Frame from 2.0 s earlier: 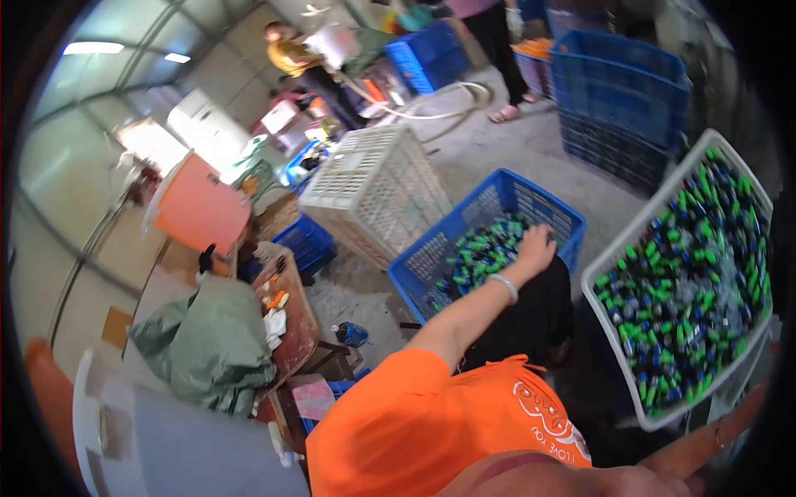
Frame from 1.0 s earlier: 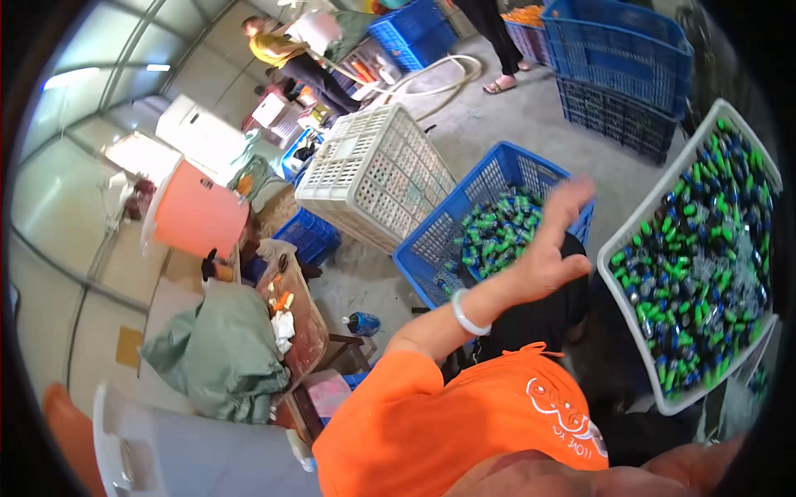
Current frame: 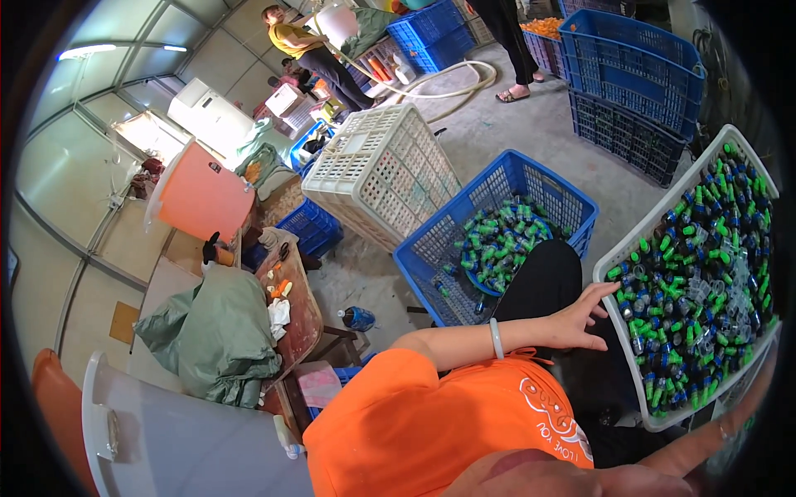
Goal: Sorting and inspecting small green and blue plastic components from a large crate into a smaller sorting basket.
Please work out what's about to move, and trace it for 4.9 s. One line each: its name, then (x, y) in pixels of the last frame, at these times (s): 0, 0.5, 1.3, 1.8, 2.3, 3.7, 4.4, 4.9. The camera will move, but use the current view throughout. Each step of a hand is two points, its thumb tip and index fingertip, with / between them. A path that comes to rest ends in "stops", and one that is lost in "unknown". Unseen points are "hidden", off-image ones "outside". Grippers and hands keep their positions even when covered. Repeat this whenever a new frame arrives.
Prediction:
large white plastic crate: (693, 280) (693, 280) (693, 280) (693, 280) (693, 280) (692, 300) (692, 296) (688, 306)
left hand: (598, 346)/(613, 283) (589, 377)/(614, 329) (571, 387)/(597, 352) (563, 381)/(585, 351) (560, 375)/(581, 346) (623, 350)/(625, 332) (622, 353)/(624, 336) (610, 357)/(619, 339)

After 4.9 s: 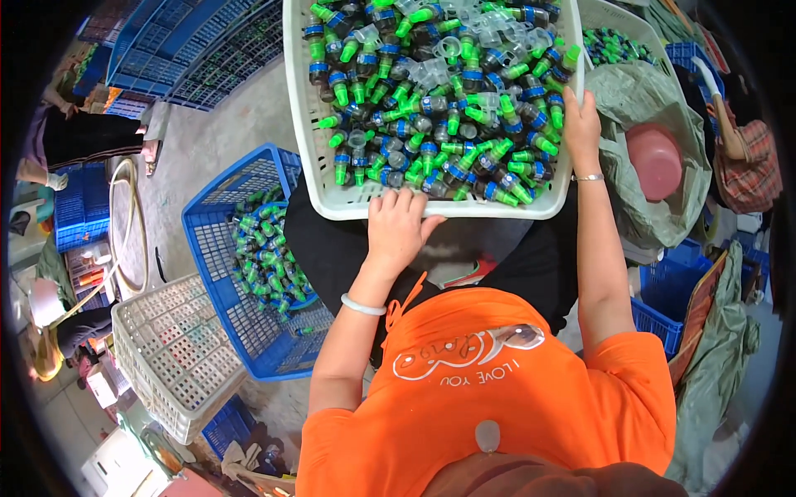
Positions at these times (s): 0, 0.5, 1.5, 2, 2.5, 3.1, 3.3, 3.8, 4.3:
large white plastic crate: (438, 87) (416, 65) (415, 92) stops
green and blue plastic component: hidden hidden (388, 182) (417, 182) (413, 194) (392, 238) (287, 241) hidden hidden
clear plastic cap: hidden hidden (443, 142) (414, 166) (424, 185) (407, 228) (293, 230) hidden hidden
left hand: (438, 216)/(422, 196) (453, 175)/(440, 158) (397, 191)/(384, 176) (430, 198)/(410, 178) (415, 210)/(401, 194) (393, 254)/(379, 232) (301, 252)/(281, 241) (352, 172)/(340, 149) (345, 95)/(333, 75)
right hand: (566, 91)/(573, 93) (474, 107)/(483, 78) (450, 137)/(438, 119) (421, 168)/(406, 158) (430, 200)/(431, 183) (402, 240)/(409, 235) (409, 185)/(406, 164) (363, 144)/(354, 131) (459, 161)/(465, 145)

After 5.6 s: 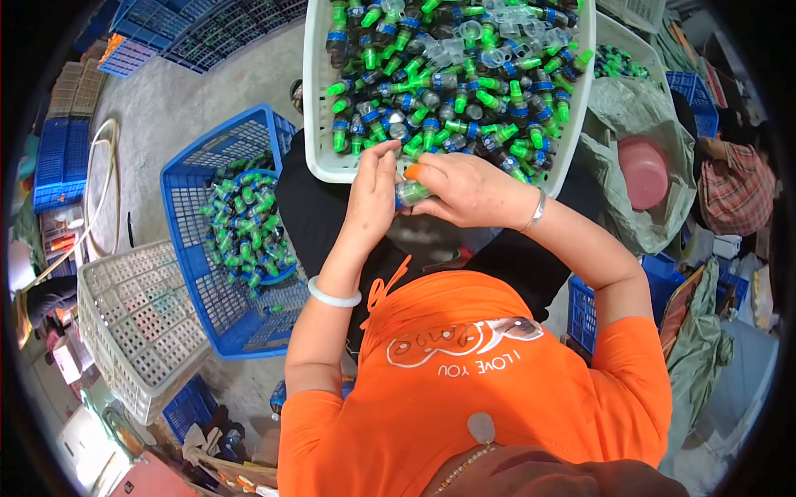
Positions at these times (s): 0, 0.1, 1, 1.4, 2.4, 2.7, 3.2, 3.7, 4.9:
green and blue plastic component: hidden hidden hidden (392, 131) (408, 188) (342, 178) hidden hidden hidden
clear plastic cap: hidden hidden (456, 42) (455, 125) (423, 184) (354, 169) hidden hidden hidden
green and blue plastic component: hidden hidden hidden hidden hidden hidden hidden (386, 123) (413, 168)
clear plastic cap: hidden hidden hidden hidden hidden hidden (443, 57) (472, 121) (426, 165)
left hand: (389, 155)/(393, 141) (392, 155)/(395, 134) (374, 119)/(381, 107) (385, 140)/(388, 123) (411, 209)/(398, 179) (342, 197)/(323, 178) (379, 124)/(382, 112) (387, 125)/(375, 109) (404, 186)/(398, 160)
right hand: (419, 213)/(419, 175) (421, 214)/(425, 181) (450, 52)/(461, 33) (454, 135)/(453, 111) (417, 197)/(417, 172) (404, 153)/(406, 124) (444, 60)/(445, 35) (468, 126)/(471, 107) (416, 187)/(418, 158)

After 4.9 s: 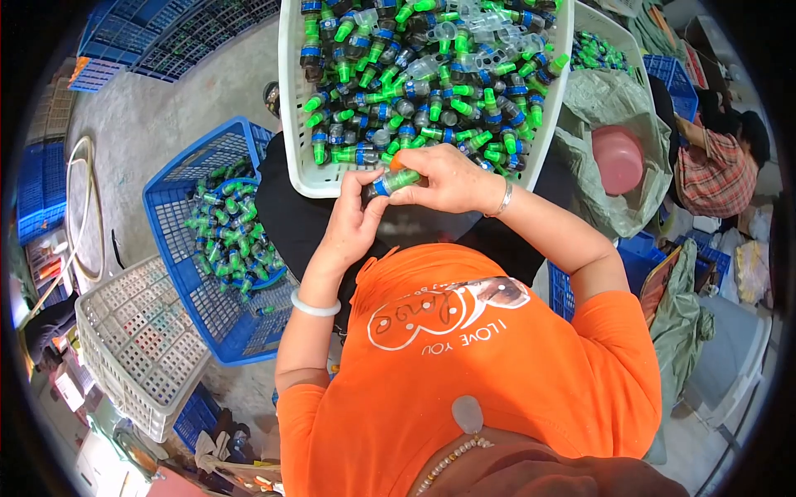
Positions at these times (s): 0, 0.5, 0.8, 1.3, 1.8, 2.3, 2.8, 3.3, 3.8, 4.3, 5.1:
green and blue plastic component: hidden hidden hidden hidden (408, 146) (419, 169) (398, 190) (250, 203) hidden hidden hidden
clear plastic cap: hidden (476, 62) (479, 88) (452, 119) (425, 140) (431, 166) (413, 185) (257, 193) hidden hidden hidden
clear plastic cap: hidden hidden hidden hidden hidden hidden hidden (393, 87) (387, 198) hidden hidden
clear plastic cap: hidden hidden hidden hidden hidden hidden hidden hidden hidden (403, 90) (435, 126)
left hand: (385, 200)/(378, 175) (299, 179)/(283, 161) (414, 117)/(391, 102) (400, 106)/(379, 95) (399, 153)/(398, 144) (417, 185)/(409, 154) (399, 207)/(390, 177) (250, 213)/(244, 204) (373, 212)/(365, 190) (252, 215)/(233, 204) (386, 134)/(386, 128)
right hand: (397, 202)/(397, 173) (475, 69)/(479, 48) (480, 95)/(489, 76) (456, 129)/(459, 107) (439, 148)/(433, 122) (433, 174)/(426, 157) (409, 213)/(407, 181) (396, 135)/(393, 103) (390, 213)/(399, 194) (407, 108)/(410, 81) (442, 130)/(442, 112)

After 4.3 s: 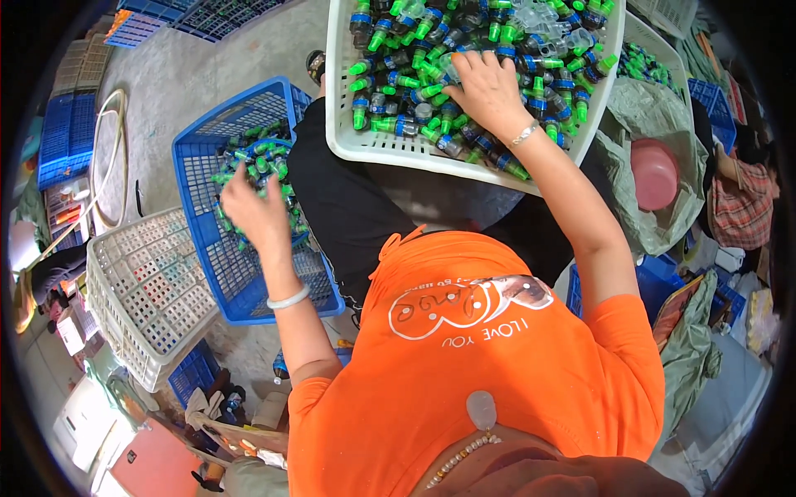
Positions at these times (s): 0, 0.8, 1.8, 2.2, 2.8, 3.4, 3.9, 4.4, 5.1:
green and blue plastic component: hidden (429, 101) (392, 177) hidden hidden hidden hidden hidden hidden
clear plastic cap: (449, 67) (479, 103) (404, 174) hidden hidden hidden hidden hidden hidden
green and blue plastic component: hidden hidden hidden hidden (388, 89) (417, 122) (444, 141) (429, 159) hidden
clear plastic cap: hidden hidden hidden hidden (409, 102) (455, 117) (459, 137) (441, 158) hidden
left hand: (280, 171)/(263, 157) (428, 105)/(428, 101) (367, 172)/(358, 154) (316, 159)/(311, 144) (379, 112)/(379, 108) (414, 134)/(414, 111) (437, 158)/(423, 127) (423, 171)/(420, 143) (413, 128)/(412, 110)
right hand: (451, 85)/(457, 58) (485, 109)/(487, 92) (407, 182)/(410, 166) (406, 113)/(400, 102) (415, 108)/(416, 98) (458, 132)/(458, 105) (457, 150)/(452, 122) (435, 149)/(438, 146) (452, 70)/(448, 56)

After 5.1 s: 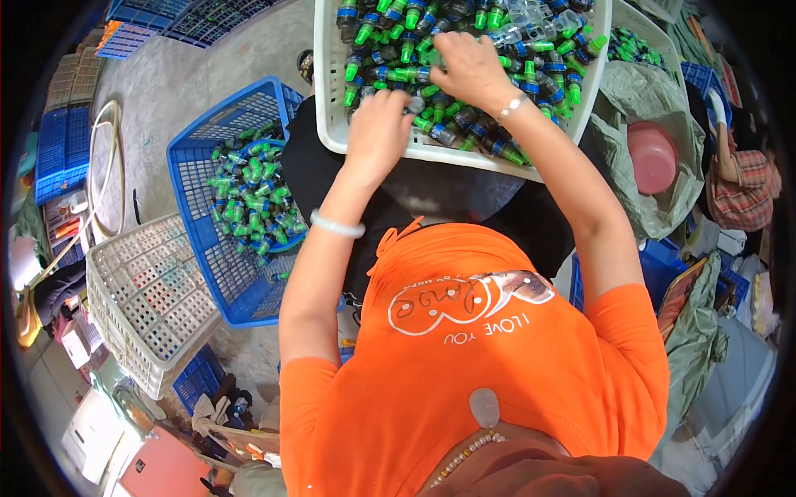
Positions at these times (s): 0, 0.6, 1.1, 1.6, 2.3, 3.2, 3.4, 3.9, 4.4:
green and blue plastic component: (405, 104) (402, 88) (429, 126) (427, 142) (397, 159) hidden hidden hidden hidden
clear plastic cap: hidden (482, 82) (446, 122) (439, 141) (414, 157) hidden hidden hidden hidden
green and blue plastic component: hidden hidden hidden hidden hidden hidden (421, 83) (423, 130) (407, 135)
clear plastic cap: hidden hidden hidden hidden hidden (472, 54) (512, 76) (436, 124) (418, 134)
left hand: (406, 120)/(405, 102) (408, 85)/(403, 76) (430, 140)/(426, 118) (424, 162)/(422, 129) (394, 171)/(391, 150) (422, 92)/(420, 78) (423, 90)/(419, 79) (414, 103)/(412, 113) (383, 103)/(390, 106)
right hand: (443, 61)/(438, 47) (480, 89)/(480, 66) (448, 134)/(444, 108) (433, 138)/(431, 135) (408, 177)/(405, 146) (463, 61)/(465, 37) (498, 85)/(501, 62) (435, 114)/(433, 99) (417, 129)/(421, 115)

